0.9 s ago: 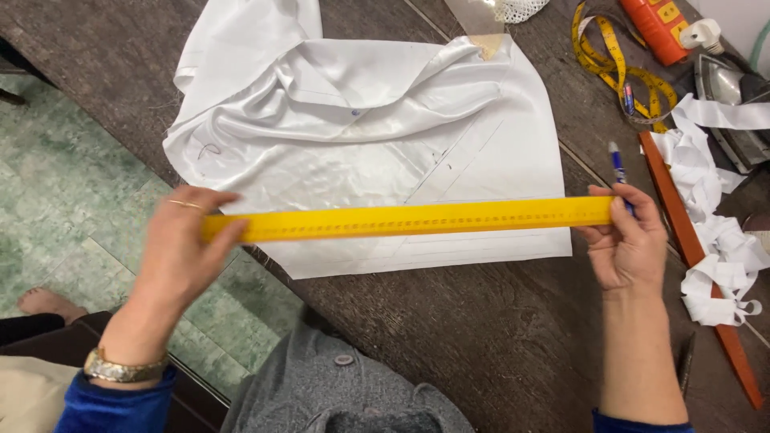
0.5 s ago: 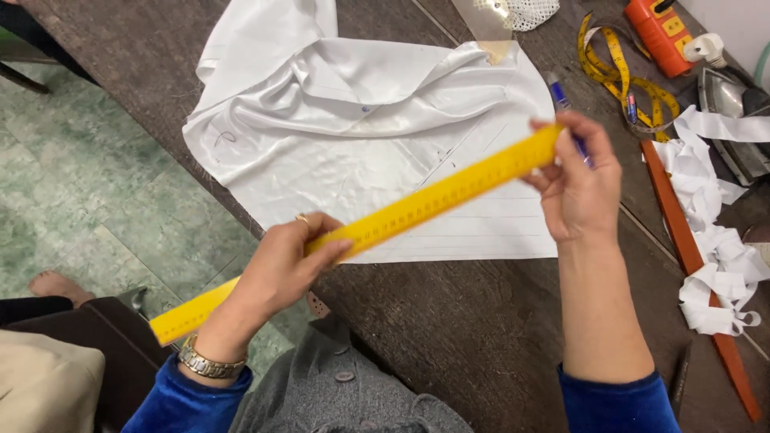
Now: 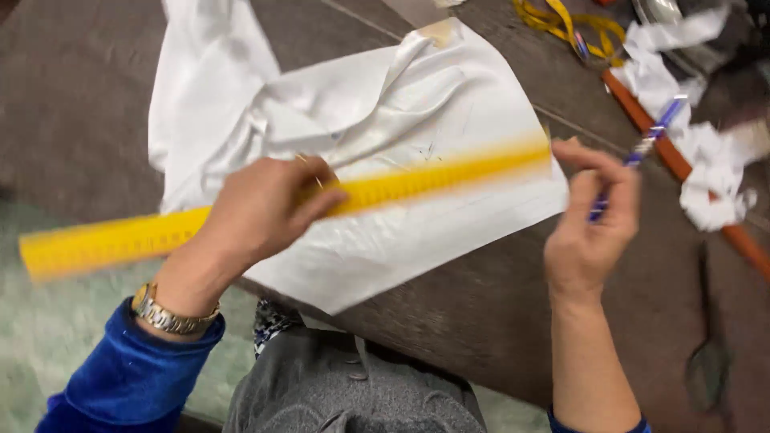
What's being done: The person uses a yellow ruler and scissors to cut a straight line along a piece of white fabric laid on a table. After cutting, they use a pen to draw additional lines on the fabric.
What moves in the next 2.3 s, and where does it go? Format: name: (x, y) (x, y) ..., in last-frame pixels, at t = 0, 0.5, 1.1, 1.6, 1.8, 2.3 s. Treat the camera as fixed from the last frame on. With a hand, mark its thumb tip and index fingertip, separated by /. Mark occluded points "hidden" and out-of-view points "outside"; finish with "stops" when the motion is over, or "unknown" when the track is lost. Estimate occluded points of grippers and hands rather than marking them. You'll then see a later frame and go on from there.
yellow ruler: (291, 204) (262, 143) (281, 119) (272, 127) (273, 134) (271, 122)
blue pen: (638, 156) (464, 304) (460, 347) (413, 345) (391, 312) (413, 340)
left hand: (346, 196)/(330, 187) (340, 228)/(335, 213) (344, 219)/(364, 210) (316, 232)/(334, 234) (317, 248)/(342, 249) (315, 204)/(333, 204)
right hand: (590, 169)/(575, 154) (441, 300)/(427, 296) (454, 353)/(470, 326) (384, 332)/(402, 319) (358, 296)/(375, 288) (408, 340)/(415, 321)

